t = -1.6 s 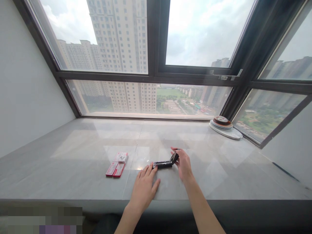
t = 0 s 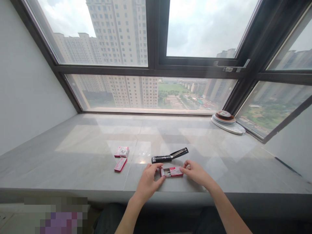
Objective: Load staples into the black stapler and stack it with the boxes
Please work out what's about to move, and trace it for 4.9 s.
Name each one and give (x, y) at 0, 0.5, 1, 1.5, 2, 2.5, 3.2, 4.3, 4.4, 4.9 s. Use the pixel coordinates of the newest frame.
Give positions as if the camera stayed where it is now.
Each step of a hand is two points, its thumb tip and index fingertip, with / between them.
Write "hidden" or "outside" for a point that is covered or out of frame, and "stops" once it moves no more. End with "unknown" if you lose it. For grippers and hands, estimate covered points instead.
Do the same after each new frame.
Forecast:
pink staple box: (173, 172) (165, 172) (170, 172) (171, 173) (167, 174) stops
left hand: (163, 177)/(164, 166) (162, 178)/(164, 166) (163, 172)/(163, 165) (156, 163)/(154, 157) (158, 170)/(156, 166) (158, 170)/(156, 165) (157, 168)/(160, 165) stops
right hand: (180, 169)/(182, 170) (170, 172)/(169, 173) (180, 172)/(177, 167) (171, 173)/(169, 170) (162, 164)/(160, 163) (162, 164)/(159, 163) (165, 162)/(165, 164) (162, 160)/(163, 163) (162, 161)/(164, 164) (162, 160)/(165, 165)

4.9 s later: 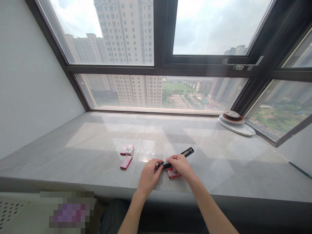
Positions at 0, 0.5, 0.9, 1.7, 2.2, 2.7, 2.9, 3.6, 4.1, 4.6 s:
black stapler: (175, 161) (174, 160) (174, 160) (166, 162) (181, 160) (176, 164) stops
pink staple box: (126, 162) (126, 162) (126, 162) (126, 162) (126, 162) (126, 162) (126, 162) (162, 167) (171, 171) (171, 171)
pink staple box: (124, 151) (124, 151) (124, 151) (124, 151) (124, 151) (124, 151) (124, 151) (124, 151) (124, 158) (124, 166)
left hand: (162, 167)/(164, 163) (164, 166)/(165, 163) (164, 169)/(163, 163) (164, 169)/(163, 164) (169, 180)/(186, 176) (170, 178)/(171, 158) (152, 165)/(149, 156) (165, 175)/(163, 162) (136, 150)/(139, 142) (129, 166)/(128, 158)
right hand: (168, 159)/(171, 164) (167, 158)/(169, 163) (169, 161)/(169, 165) (168, 166)/(170, 163) (181, 158)/(183, 158) (178, 164)/(176, 161) (179, 164)/(178, 160) (178, 164)/(176, 163) stops

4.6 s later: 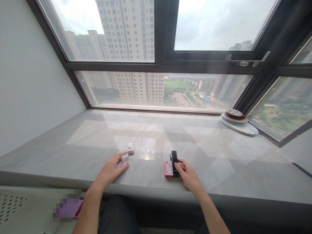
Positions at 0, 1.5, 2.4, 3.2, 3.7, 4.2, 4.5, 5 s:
black stapler: (175, 163) (175, 165) (202, 155) (213, 155) stops
pink staple box: (169, 174) (169, 174) (199, 165) (209, 164) stops
pink staple box: (169, 168) (169, 168) (199, 162) (208, 161) stops
pink staple box: (122, 163) (169, 166) (198, 158) (207, 157) stops
small white patterned box: (131, 148) (133, 148) (194, 149) (202, 149) stops
left hand: (128, 163)/(127, 155) (133, 146)/(132, 146) (196, 148)/(191, 149) (162, 165)/(163, 156) stops
right hand: (177, 164)/(175, 162) (174, 178)/(179, 162) (201, 168)/(200, 164) (178, 168)/(178, 156) (175, 168)/(177, 156) unknown

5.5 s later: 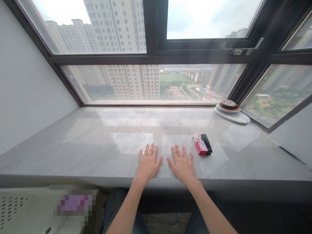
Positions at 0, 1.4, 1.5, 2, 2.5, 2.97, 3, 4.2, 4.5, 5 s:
black stapler: (207, 144) (183, 147) (172, 148) (175, 153) stops
pink staple box: (203, 153) (178, 157) (166, 158) (160, 155) (154, 153) (154, 154) (155, 153) (165, 163) (164, 163) (162, 163)
pink staple box: (202, 150) (178, 154) (166, 155) (150, 152) (139, 147) stops
pink staple box: (202, 146) (178, 150) (166, 150) (150, 148) (133, 149) (130, 159) stops
small white patterned box: (197, 138) (176, 141) (165, 141) (156, 141) stops
left hand: (161, 157)/(159, 147) (160, 155)/(159, 148) (158, 153)/(157, 147) (153, 149)/(148, 143) (137, 149)/(130, 144) (156, 154)/(154, 149) (157, 154)/(155, 148) (160, 169)/(160, 161) stops

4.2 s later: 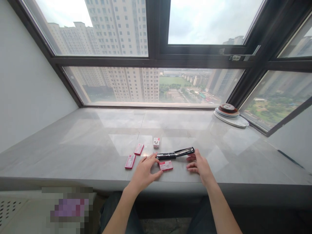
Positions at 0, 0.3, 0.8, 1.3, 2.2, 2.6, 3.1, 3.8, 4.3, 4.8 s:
black stapler: (175, 154) (175, 155) (175, 155) (175, 155) (175, 155) (175, 155) (175, 155) (165, 154) (170, 154) (172, 155)
pink staple box: (166, 166) (165, 166) (163, 166) (159, 166) (158, 167) (166, 166) (169, 166) (169, 166) (166, 166) (136, 161)
left hand: (161, 172)/(161, 164) (162, 172)/(161, 164) (161, 172)/(160, 163) (160, 172)/(159, 164) (158, 171)/(157, 164) (158, 165)/(155, 171) (164, 164)/(164, 161) (170, 168)/(166, 166) (168, 169)/(165, 168) (140, 161)/(138, 157)
right hand: (192, 152)/(188, 156) (171, 162)/(173, 168) (165, 155)/(164, 156) (161, 157)/(163, 158) (160, 170)/(161, 170) (175, 163)/(178, 167) (187, 158)/(191, 153) (165, 157)/(167, 154) (171, 154)/(173, 152) (171, 153)/(172, 151)

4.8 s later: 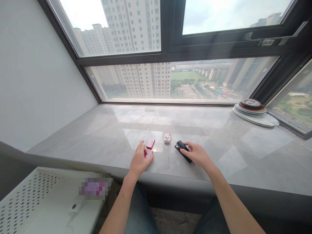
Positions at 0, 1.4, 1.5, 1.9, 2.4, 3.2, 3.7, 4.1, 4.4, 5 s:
black stapler: (184, 151) (141, 142) (142, 142) (161, 143) (160, 144) (142, 141) stops
pink staple box: (148, 153) hidden hidden (135, 148) stops
small white patterned box: (167, 138) (137, 136) stops
left hand: (151, 154)/(150, 150) (137, 143)/(140, 137) (137, 144)/(139, 137) (155, 157)/(157, 147) (151, 153)/(153, 146) (137, 140)/(140, 136) (158, 147)/(160, 139) (174, 153)/(173, 143) stops
right hand: (183, 149)/(183, 148) (140, 142)/(141, 140) (140, 142)/(143, 139) (161, 146)/(159, 142) (161, 146)/(161, 143) (141, 141)/(141, 141) (181, 150)/(180, 142) (184, 156)/(185, 145) stops

